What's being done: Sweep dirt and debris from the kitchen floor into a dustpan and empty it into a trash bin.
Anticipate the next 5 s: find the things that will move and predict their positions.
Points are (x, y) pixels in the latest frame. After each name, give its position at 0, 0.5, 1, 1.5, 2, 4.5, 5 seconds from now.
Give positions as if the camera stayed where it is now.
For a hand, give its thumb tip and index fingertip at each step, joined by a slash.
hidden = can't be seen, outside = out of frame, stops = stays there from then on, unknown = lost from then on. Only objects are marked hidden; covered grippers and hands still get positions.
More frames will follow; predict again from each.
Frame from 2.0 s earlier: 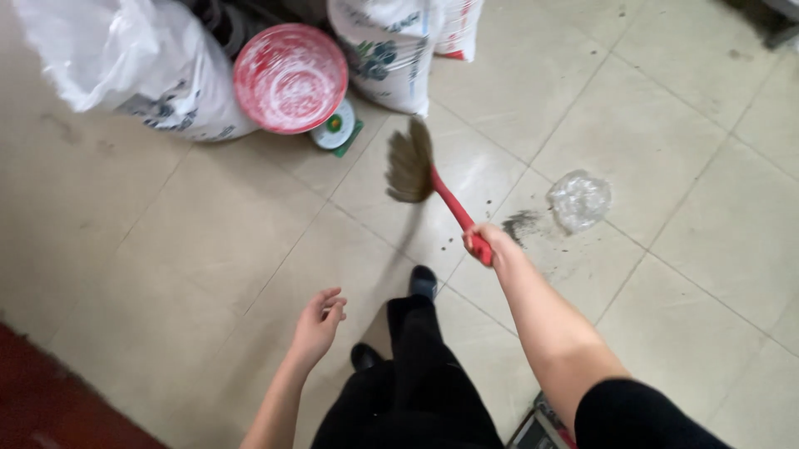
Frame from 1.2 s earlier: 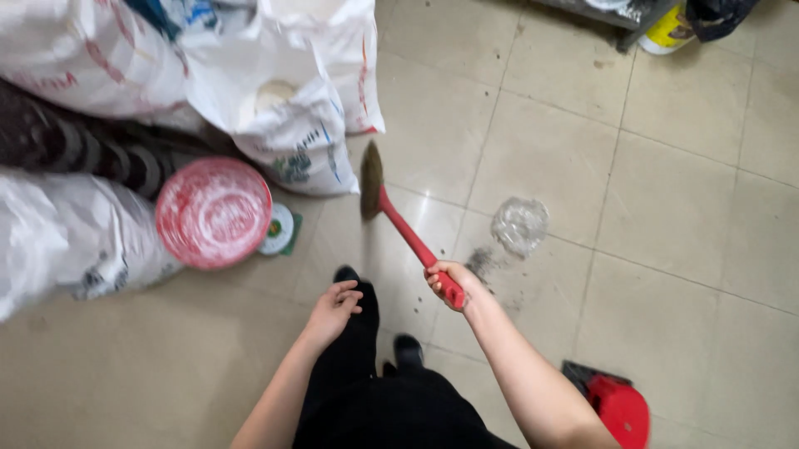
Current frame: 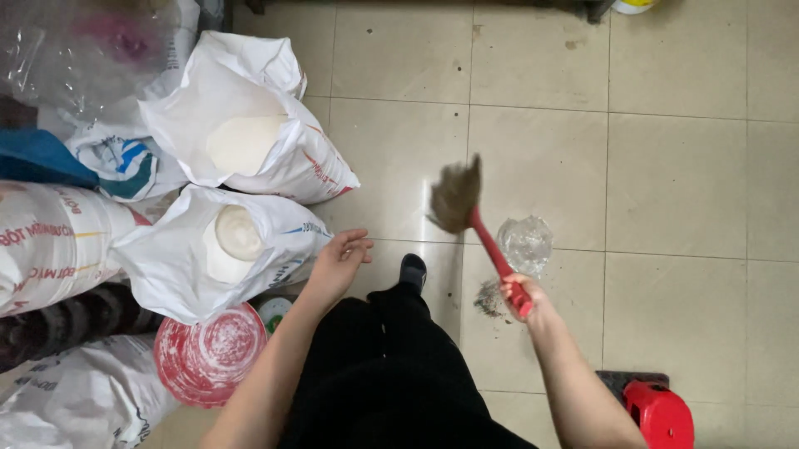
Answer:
red-handled grass broom: (478, 222) (429, 111) (313, 76) (487, 91) outside hidden hidden
blue plastic dustpan: (41, 157) (41, 157) (41, 157) (41, 157) (41, 157) outside outside
left hand: (361, 246)/(364, 235) (343, 166)/(347, 156) (270, 111)/(274, 105) (316, 63)/(319, 56) (208, 33)/(205, 24) outside outside
right hand: (505, 276)/(504, 276) (484, 184)/(477, 186) (339, 102)/(342, 108) (499, 119)/(501, 125) outside unknown

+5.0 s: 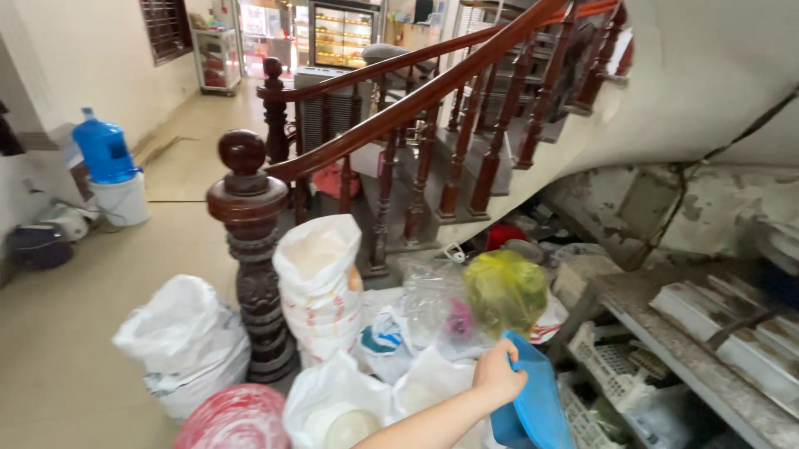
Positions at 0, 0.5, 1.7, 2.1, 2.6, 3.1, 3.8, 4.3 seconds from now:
red-handled grass broom: hidden outside outside outside (600, 427) outside outside outside
blue plastic dustpan: (531, 399) (460, 406) (576, 383) (600, 374) (562, 348) (595, 382) outside outside
left hand: (522, 373)/(512, 362) (419, 397)/(404, 359) (558, 379)/(556, 366) (578, 365)/(577, 356) (550, 334)/(550, 327) (578, 361)/(580, 355) outside outside

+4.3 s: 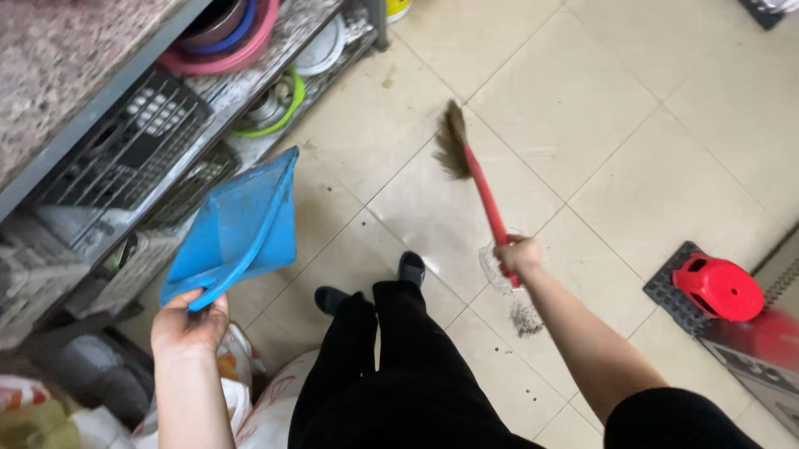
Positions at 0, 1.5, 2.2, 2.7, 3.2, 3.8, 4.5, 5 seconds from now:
red-handled grass broom: (477, 175) (365, 89) (506, 2) outside outside outside outside outside
blue plastic dustpan: (240, 228) outside outside outside outside outside outside outside
left hand: (197, 288)/(190, 268) outside outside outside outside outside outside outside
right hand: (494, 253)/(502, 241) (390, 132)/(395, 135) (492, 70)/(496, 74) outside outside outside outside outside

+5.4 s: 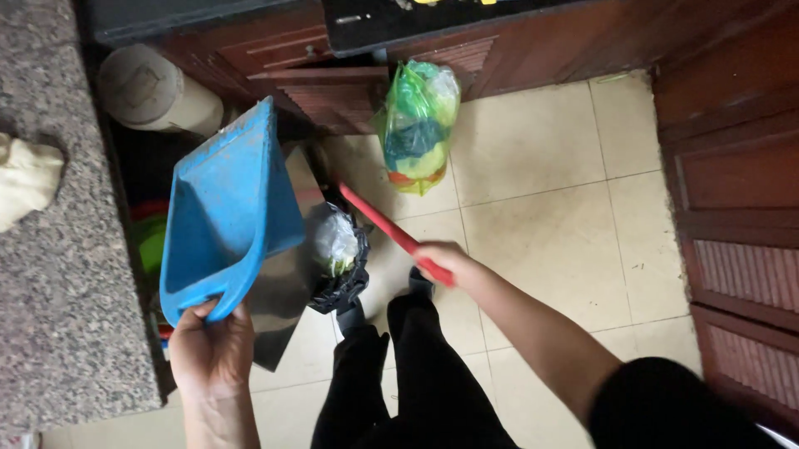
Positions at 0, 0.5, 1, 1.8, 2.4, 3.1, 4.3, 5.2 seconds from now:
red-handled grass broom: (365, 210) (466, 247) (446, 318) (637, 342) (530, 202) (613, 132) (637, 167) (738, 87)
blue plastic dustpan: (227, 210) (283, 193) (321, 232) (568, 154) (663, 22) outside outside outside
left hand: (208, 303)/(201, 272) (249, 273)/(245, 243) (269, 295)/(276, 264) (487, 202)/(502, 171) (576, 65)/(593, 40) (646, 15)/outside (780, 7)/outside outside
right hand: (417, 255)/(416, 255) (490, 320)/(491, 327) (468, 428)/(472, 407) (620, 424)/(623, 415) (541, 241)/(539, 248) (577, 208)/(577, 205) (599, 227)/(597, 231) (678, 133)/(673, 136)

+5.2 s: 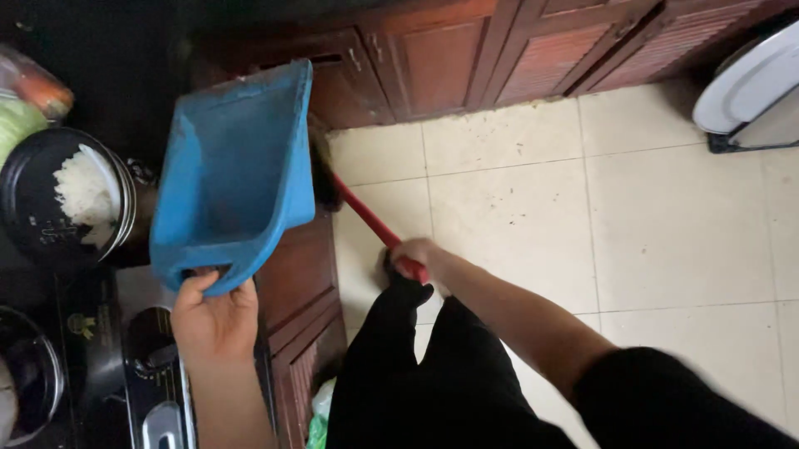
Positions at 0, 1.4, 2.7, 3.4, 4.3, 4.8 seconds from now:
red-handled grass broom: (356, 206) (430, 202) (471, 246) (731, 358) (671, 150) outside
blue plastic dustpan: (233, 177) (275, 148) (495, 145) (669, 157) outside outside
left hand: (211, 280)/(199, 245) (239, 220)/(232, 193) (432, 198)/(435, 165) (585, 194)/(593, 163) (723, 34)/(737, 17) outside
right hand: (395, 261)/(397, 264) (425, 270)/(426, 268) (484, 312)/(486, 305) (667, 400)/(660, 402) (635, 218)/(630, 219) (713, 271)/(710, 275)

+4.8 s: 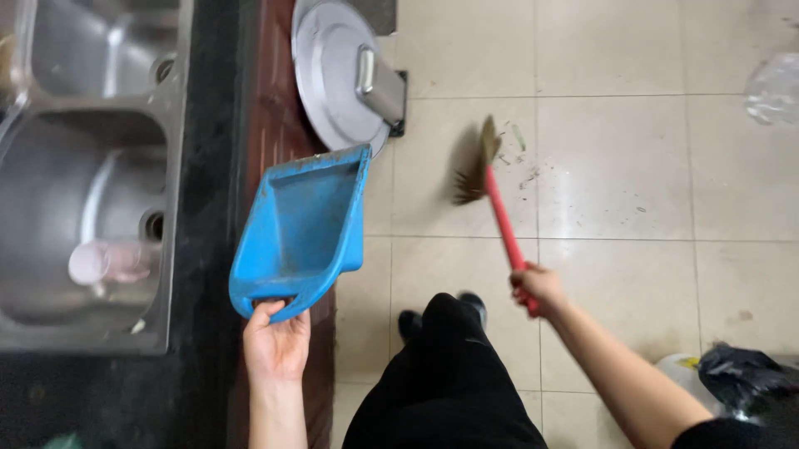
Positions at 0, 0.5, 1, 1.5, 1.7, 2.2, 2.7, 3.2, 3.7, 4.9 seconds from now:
red-handled grass broom: (496, 200) (408, 203) (544, 88) (472, 47) (463, 6) outside outside outside outside outside
blue plastic dustpan: (303, 228) (332, 136) (373, 7) outside outside outside outside outside outside outside
left hand: (278, 301)/(274, 277) (296, 195)/(296, 174) (337, 57)/(336, 42) outside outside outside outside outside outside outside
right hand: (512, 277)/(514, 269) (446, 249)/(447, 248) (556, 156)/(555, 154) (478, 99)/(483, 105) (476, 69)/(485, 72) outside outside outside outside outside

